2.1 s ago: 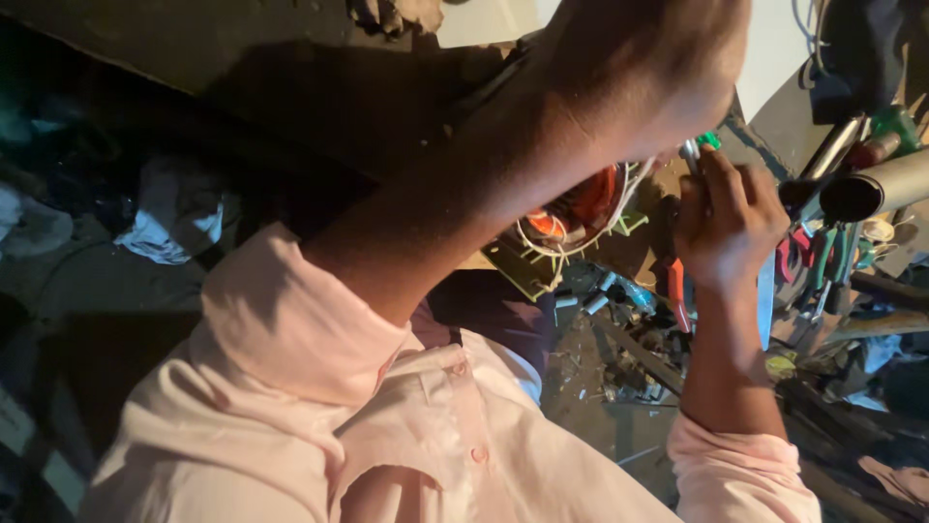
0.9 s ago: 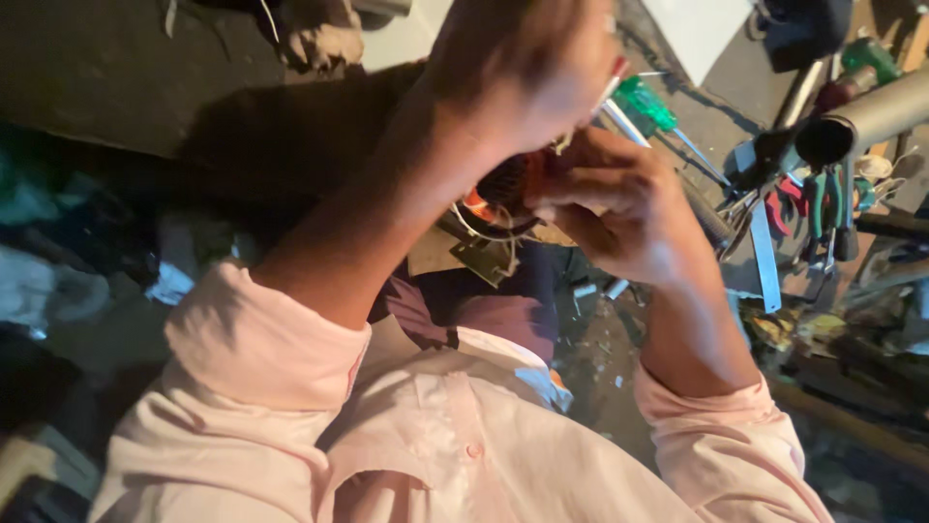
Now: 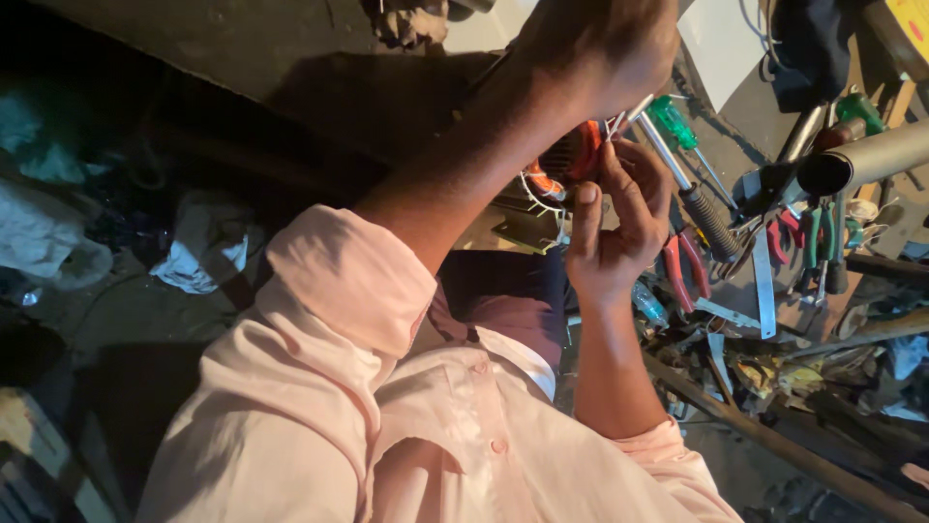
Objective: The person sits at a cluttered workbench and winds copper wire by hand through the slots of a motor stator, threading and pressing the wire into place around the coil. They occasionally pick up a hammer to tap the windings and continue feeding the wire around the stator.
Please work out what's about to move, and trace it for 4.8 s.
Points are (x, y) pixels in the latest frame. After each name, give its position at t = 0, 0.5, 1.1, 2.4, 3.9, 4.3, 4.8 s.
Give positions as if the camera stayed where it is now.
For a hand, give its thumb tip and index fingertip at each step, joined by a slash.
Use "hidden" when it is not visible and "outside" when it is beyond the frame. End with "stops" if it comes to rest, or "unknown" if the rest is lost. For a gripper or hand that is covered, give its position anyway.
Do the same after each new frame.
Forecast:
green-handled screwdriver: (690, 142) (690, 142) (674, 101) (721, 94) (750, 221) (792, 101) (717, 78)
white lacing string: (615, 125) (623, 118) (623, 144) (628, 152) (615, 137) (601, 194) (616, 199)
right hand: (590, 181)/(608, 146) (590, 177)/(609, 143) (689, 105)/(689, 73) outside/(886, 110) (848, 287)/(855, 220) (919, 64)/(916, 49) (695, 66)/(728, 44)

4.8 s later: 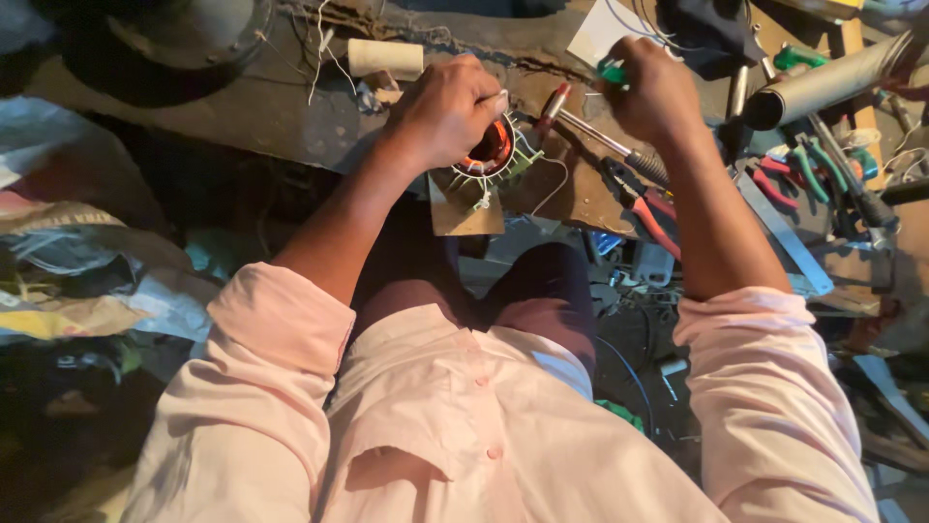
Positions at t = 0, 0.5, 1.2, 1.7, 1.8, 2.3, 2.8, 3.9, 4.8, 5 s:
green-handled screwdriver: (627, 77) (596, 110) stops
white lacing string: (559, 182) (516, 167) (609, 256) (505, 278) (499, 278) (502, 238) (504, 240) (521, 239) (536, 239) (532, 236)
left hand: (503, 100)/(484, 107) (493, 180)/(494, 174) (488, 187)/(489, 182) (486, 178)/(489, 181) (486, 176)/(489, 180) (494, 183)/(494, 183) (498, 184)/(492, 187) (499, 190)/(491, 193) stops
right hand: (606, 76)/(620, 52) (621, 132)/(584, 100) (904, 359)/(919, 346) (593, 241)/(576, 251) (580, 223)/(562, 235) (536, 198)/(528, 206) (527, 206)/(531, 204) (528, 121)/(524, 110) (517, 110)/(519, 112) (518, 110)/(518, 114)

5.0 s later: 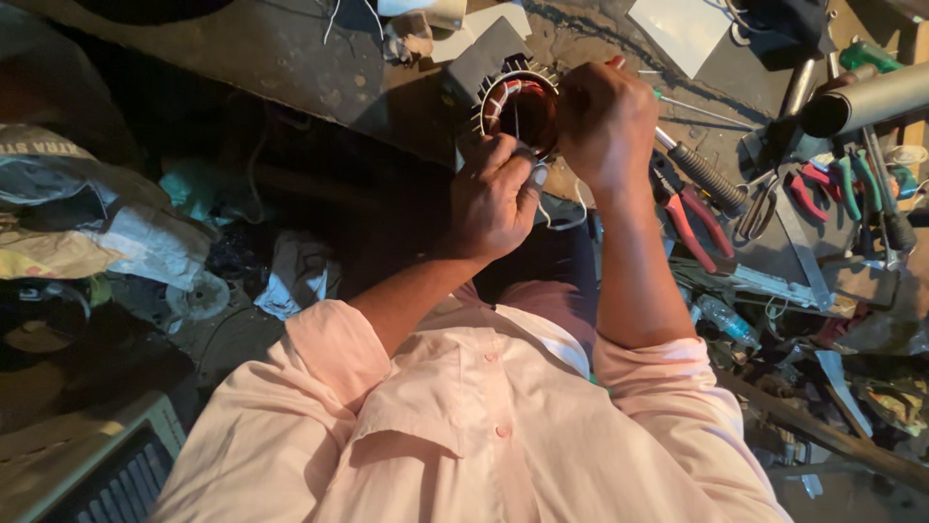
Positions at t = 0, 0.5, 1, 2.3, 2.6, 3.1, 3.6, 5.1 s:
right hand: (573, 82)/(572, 87) (591, 86)/(585, 84) (573, 103)/(570, 92) (564, 72)/(559, 70) (556, 77)/(558, 74) (620, 55)/(613, 53) (596, 99)/(593, 95) (578, 76)/(564, 71)

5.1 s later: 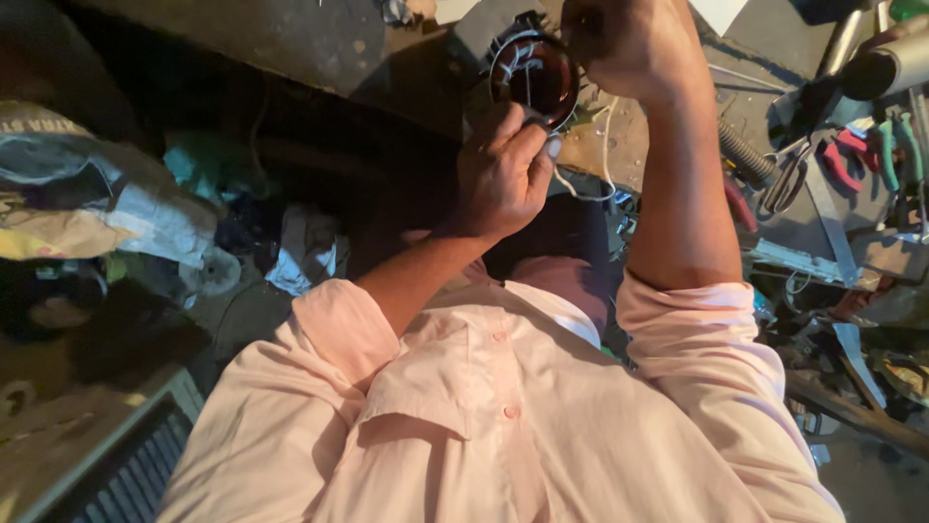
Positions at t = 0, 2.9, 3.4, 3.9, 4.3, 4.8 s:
white lacing string: (595, 198) hidden (530, 84) (534, 86) stops
right hand: (597, 34)/(581, 29) (581, 30)/outside (555, 19)/(554, 8) (528, 10)/(536, 10) outside (545, 52)/(549, 29)

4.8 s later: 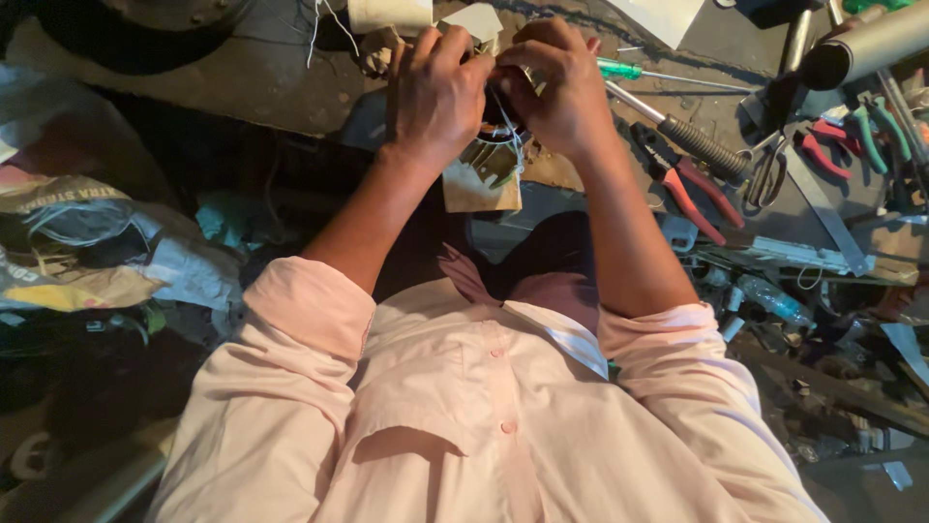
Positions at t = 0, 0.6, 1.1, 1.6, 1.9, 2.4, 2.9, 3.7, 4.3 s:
small hammer with red tips: (658, 119) (658, 119) (658, 119) (658, 119) (658, 119) (653, 120) (621, 126) (588, 118) (678, 127)
white lacing string: (507, 121) (488, 107) (523, 177) (543, 164) (549, 147) (560, 135) (556, 128) (555, 126) (550, 153)
left hand: (481, 76)/(488, 65) (480, 69)/(480, 67) (475, 77)/(480, 56) (471, 77)/(475, 64) (487, 84)/(485, 60) (539, 131)/(521, 145) (558, 144)/(540, 146) (560, 147)/(543, 142) (575, 56)/(560, 53)
right hand: (510, 85)/(509, 64) (491, 97)/(503, 89) (555, 219)/(548, 230) (573, 27)/(558, 39) (569, 5)/(557, 42) (624, 117)/(641, 85) (633, 127)/(609, 76) (612, 118)/(579, 79) (680, 141)/(680, 87)

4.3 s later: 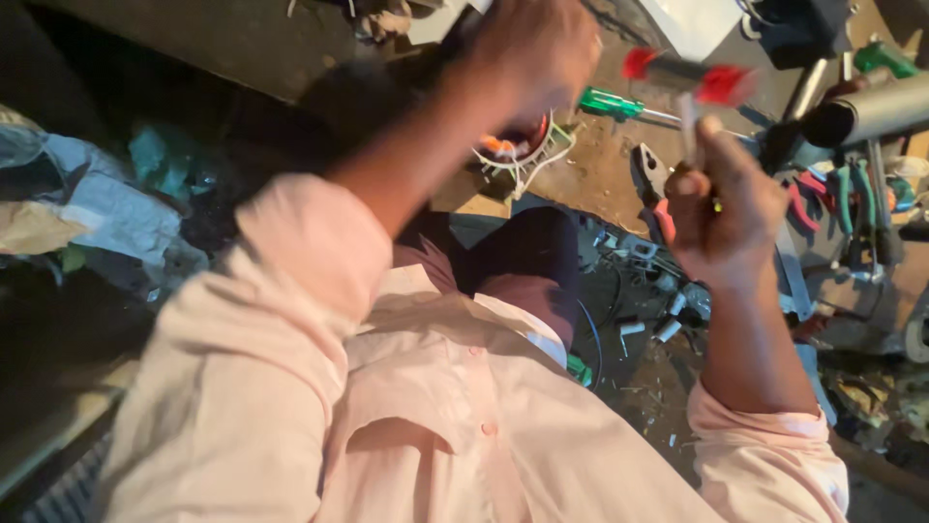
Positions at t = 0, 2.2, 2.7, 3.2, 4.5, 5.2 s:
green-handled screwdriver: (642, 110) (642, 110) (642, 110) (642, 110) (642, 110) (795, 20)
small hammer with red tips: (692, 167) (601, 133) (602, 163) (670, 122) (729, 137) (678, 79)
white lacing string: (549, 157) hidden hidden (549, 154) (573, 137) hidden
right hand: (688, 178)/(704, 125) (636, 147)/(608, 88) (638, 168)/(620, 117) (684, 135)/(689, 75) (733, 133)/(737, 111) (788, 55)/(768, 54)

